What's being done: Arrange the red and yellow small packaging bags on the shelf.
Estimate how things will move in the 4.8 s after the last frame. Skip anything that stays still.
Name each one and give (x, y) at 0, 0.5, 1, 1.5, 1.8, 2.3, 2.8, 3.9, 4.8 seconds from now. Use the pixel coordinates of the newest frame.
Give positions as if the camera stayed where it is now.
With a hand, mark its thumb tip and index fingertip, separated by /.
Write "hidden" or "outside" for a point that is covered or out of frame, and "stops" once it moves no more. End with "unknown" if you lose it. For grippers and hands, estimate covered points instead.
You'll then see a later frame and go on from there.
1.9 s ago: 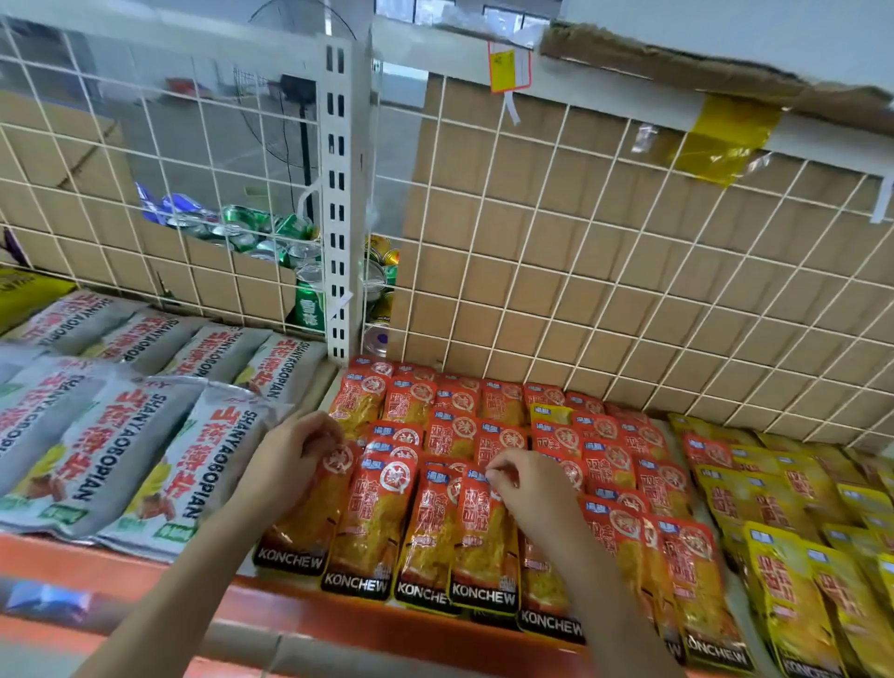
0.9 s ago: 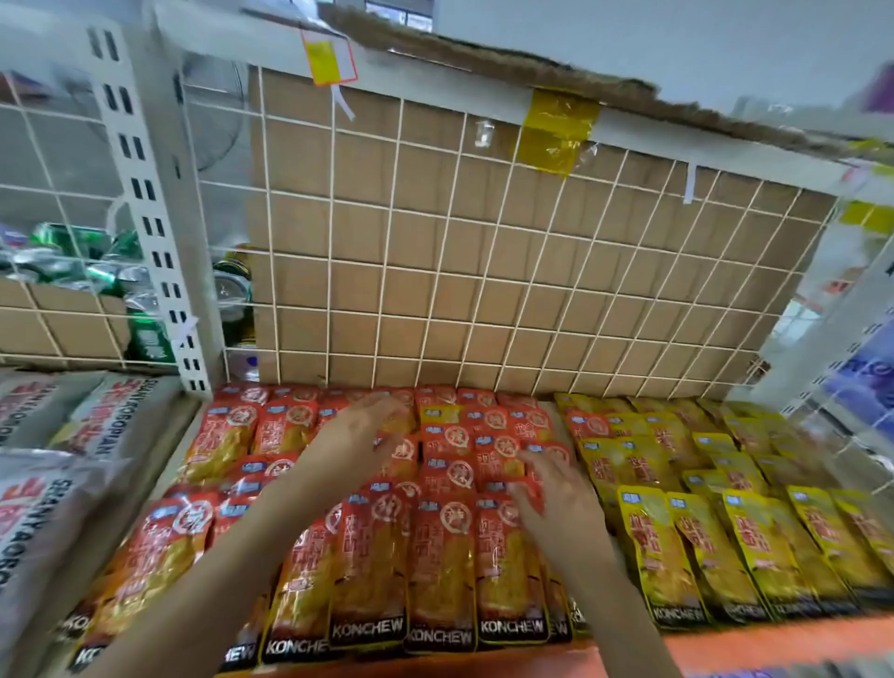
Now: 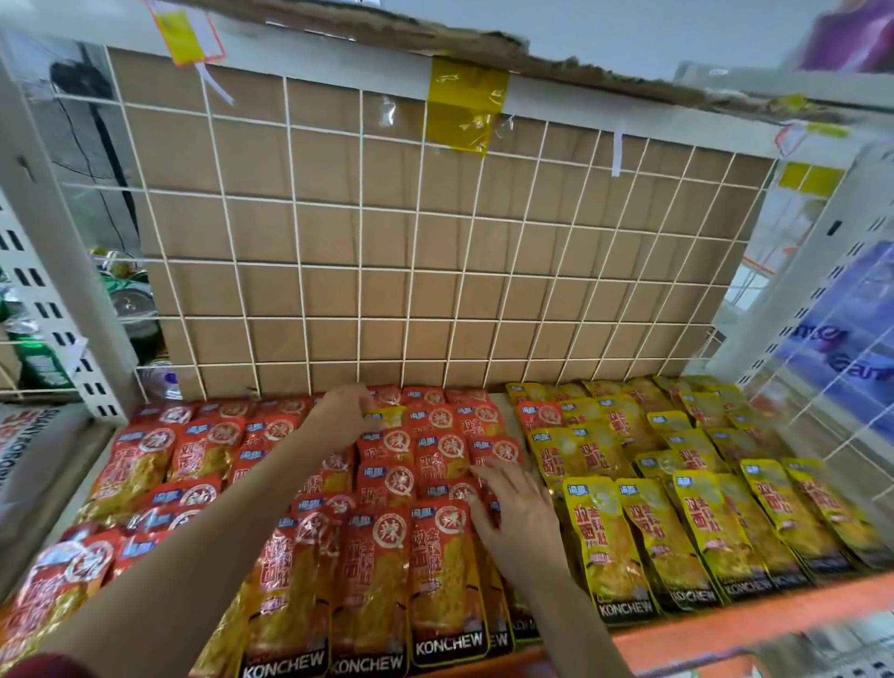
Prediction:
yellow snack packet: (386, 417) (381, 416) (377, 388) (361, 376) (354, 418) (471, 449) (651, 458) (771, 528) (715, 532)
left hand: (383, 421)/(370, 409) (377, 416)/(370, 409) (372, 353)/(374, 357) (338, 323)/(343, 329) (346, 357)/(345, 367) (473, 391)/(461, 397) (629, 402)/(635, 406) (732, 450)/(729, 440) (537, 408)/(533, 399)
right hand: (470, 496)/(469, 463) (471, 493)/(471, 473) (471, 494)/(471, 475) (470, 495)/(470, 482) (468, 486)/(463, 450) (658, 488)/(643, 455) (798, 508)/(771, 484) (828, 516)/(808, 482) (742, 487)/(714, 473)

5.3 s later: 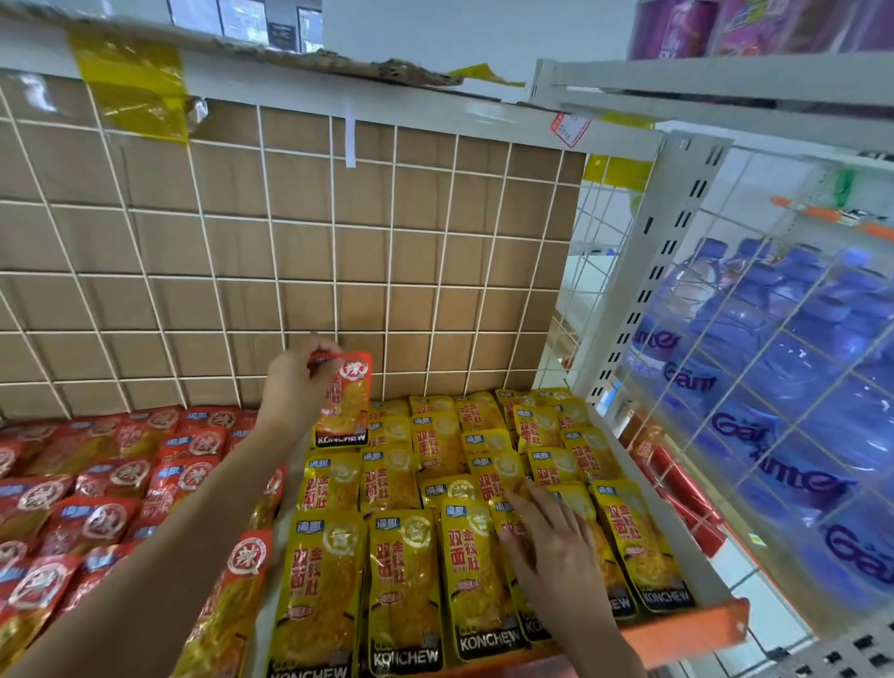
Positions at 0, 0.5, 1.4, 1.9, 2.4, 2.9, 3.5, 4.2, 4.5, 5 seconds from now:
red snack packet: (344, 400) (296, 430) outside outside outside outside stops
left hand: (336, 357)/(343, 354) (290, 367)/(294, 366) outside outside outside outside outside outside outside outside
right hand: (505, 525)/(504, 502) (500, 524)/(506, 498) (97, 563)/(164, 504) outside outside/(32, 530) outside/(31, 537) outside outside outside outside

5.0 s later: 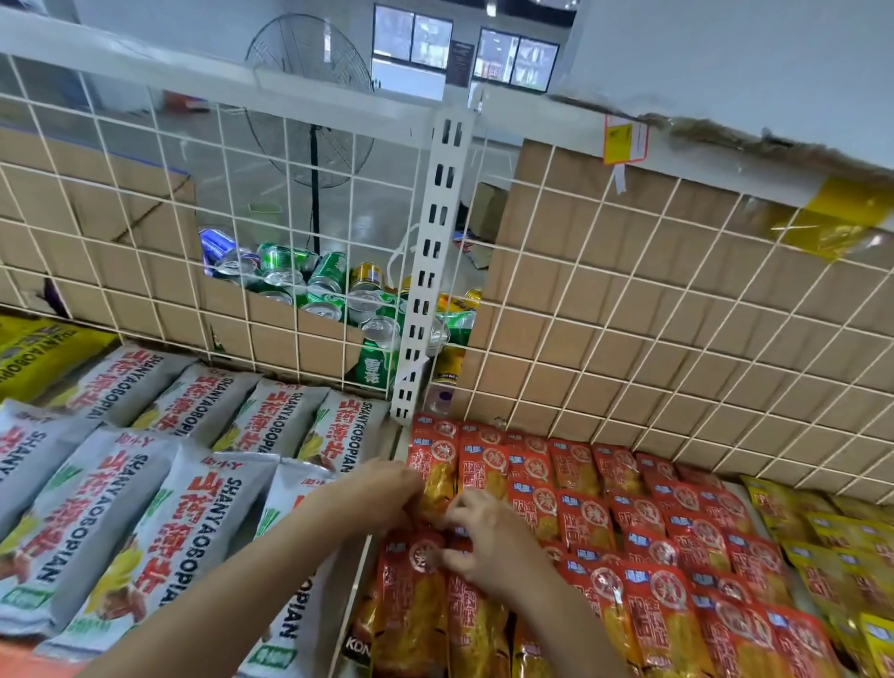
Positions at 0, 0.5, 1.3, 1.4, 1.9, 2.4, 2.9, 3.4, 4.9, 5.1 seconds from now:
red snack packet: (411, 605) (409, 592) (419, 541) (417, 540) (433, 515) (434, 514) (436, 519) (433, 529) hidden hidden
left hand: (418, 507)/(421, 493) (417, 486)/(419, 476) (425, 439)/(429, 415) (423, 456)/(429, 419) (446, 528)/(434, 469) (451, 539)/(436, 485) (451, 550)/(440, 507) (447, 573)/(437, 501) (466, 560)/(467, 518) (481, 555)/(486, 523)
right hand: (429, 540)/(434, 508) (433, 523)/(442, 517) (438, 480)/(446, 483) (433, 484)/(444, 485) (462, 461)/(461, 453) (442, 466)/(441, 454) (443, 461)/(445, 462) (440, 462)/(443, 462) (534, 497)/(534, 474) (592, 542)/(590, 518)

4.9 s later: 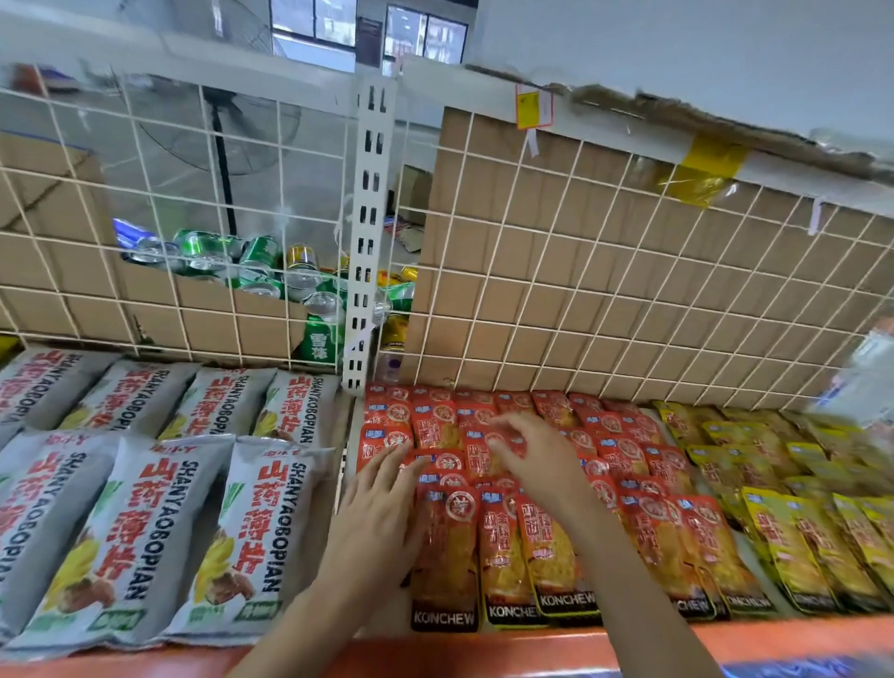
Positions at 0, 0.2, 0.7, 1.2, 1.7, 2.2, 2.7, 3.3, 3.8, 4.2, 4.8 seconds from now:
red snack packet: (447, 556) (447, 556) (434, 557) (428, 535) (377, 545) (389, 538) (388, 537) (393, 553) stops
left hand: (432, 496)/(428, 463) (446, 490)/(446, 465) (493, 563)/(456, 480) (468, 517)/(467, 460) (409, 523)/(396, 447) (423, 563)/(391, 475) (411, 574)/(398, 531) (418, 558)/(408, 485) (421, 557)/(409, 488) (416, 556)/(407, 487) (400, 536)/(382, 471)
right hand: (486, 435)/(484, 418) (538, 464)/(535, 446) (535, 498)/(529, 473) (528, 497)/(521, 463) (476, 501)/(466, 465) (458, 505)/(453, 467) (431, 516)/(420, 469) (392, 464)/(400, 462) (393, 451)/(401, 455) (390, 455)/(399, 458) (398, 435)/(402, 430)

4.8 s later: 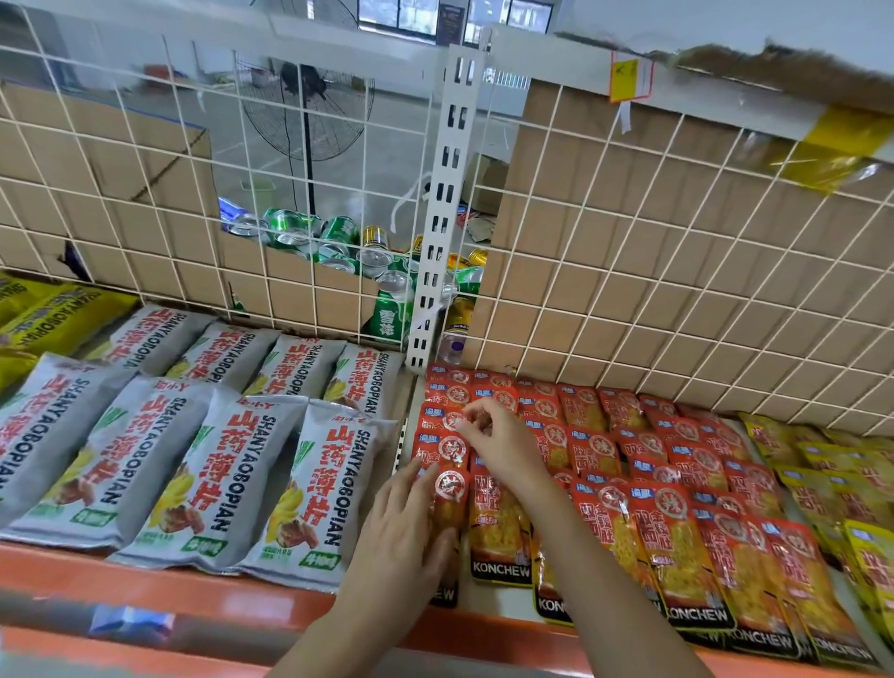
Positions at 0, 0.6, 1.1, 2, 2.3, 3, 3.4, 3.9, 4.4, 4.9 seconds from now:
red snack packet: (499, 521) (499, 521) (499, 521) (499, 521) (499, 521) (499, 521) (496, 515) (495, 509) (496, 498) (493, 500)
left hand: (453, 513)/(439, 448) (478, 485)/(469, 437) (477, 489)/(469, 438) (466, 477)/(458, 424) (471, 473)/(468, 433) (489, 405)/(489, 380) (489, 396)/(483, 378) (488, 389)/(487, 380) (488, 387)/(495, 377) (492, 409)/(489, 397)
right hand: (457, 416)/(460, 411) (456, 406)/(458, 404) (456, 401)/(459, 404) (468, 389)/(470, 382) (517, 416)/(516, 400) (529, 440)/(522, 425) (499, 438)/(502, 417) (504, 428)/(509, 429) (507, 407)/(512, 410) (508, 406)/(513, 409)

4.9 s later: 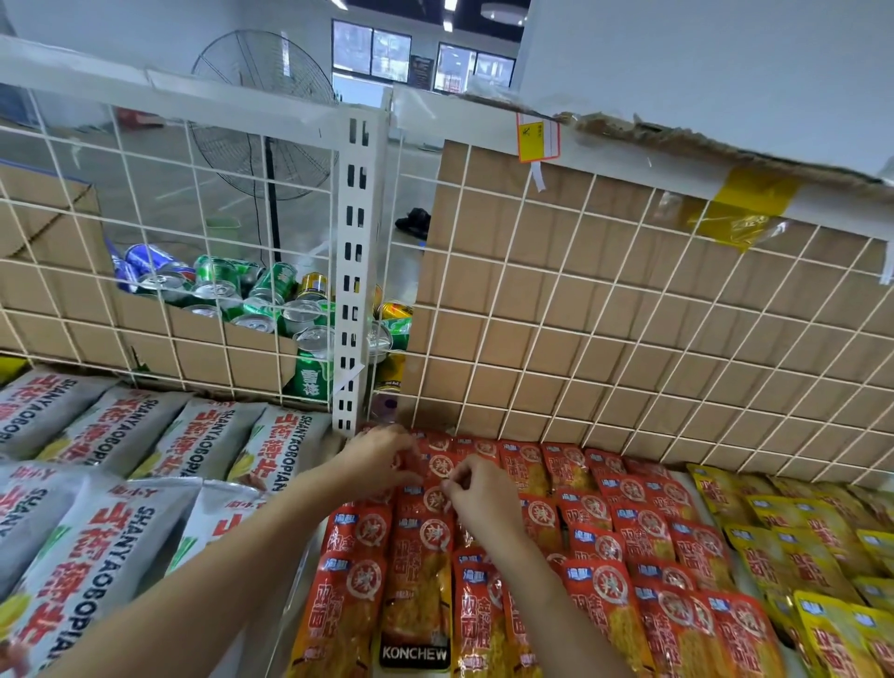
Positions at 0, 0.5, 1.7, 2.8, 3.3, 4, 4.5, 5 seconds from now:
red snack packet: (419, 587) (418, 587) (396, 621) hidden hidden hidden hidden hidden
red snack packet: (479, 619) (479, 619) (446, 643) (417, 648) stops
red snack packet: (537, 664) (537, 664) (537, 664) (537, 664) (529, 664) (517, 664) (519, 667) (508, 646)
left hand: (423, 477)/(422, 461) (429, 508)/(432, 483) (437, 548)/(446, 546) (425, 608)/(384, 557) (433, 613)/(381, 572) (457, 544)/(426, 479) (470, 554)/(449, 465) (457, 517)/(453, 460)
right hand: (441, 473)/(446, 476) (473, 507)/(476, 494) (513, 600)/(493, 539) (454, 585)/(450, 550) (426, 599)/(433, 538) (461, 584)/(469, 522) (459, 597)/(477, 525) (485, 538)/(488, 542)

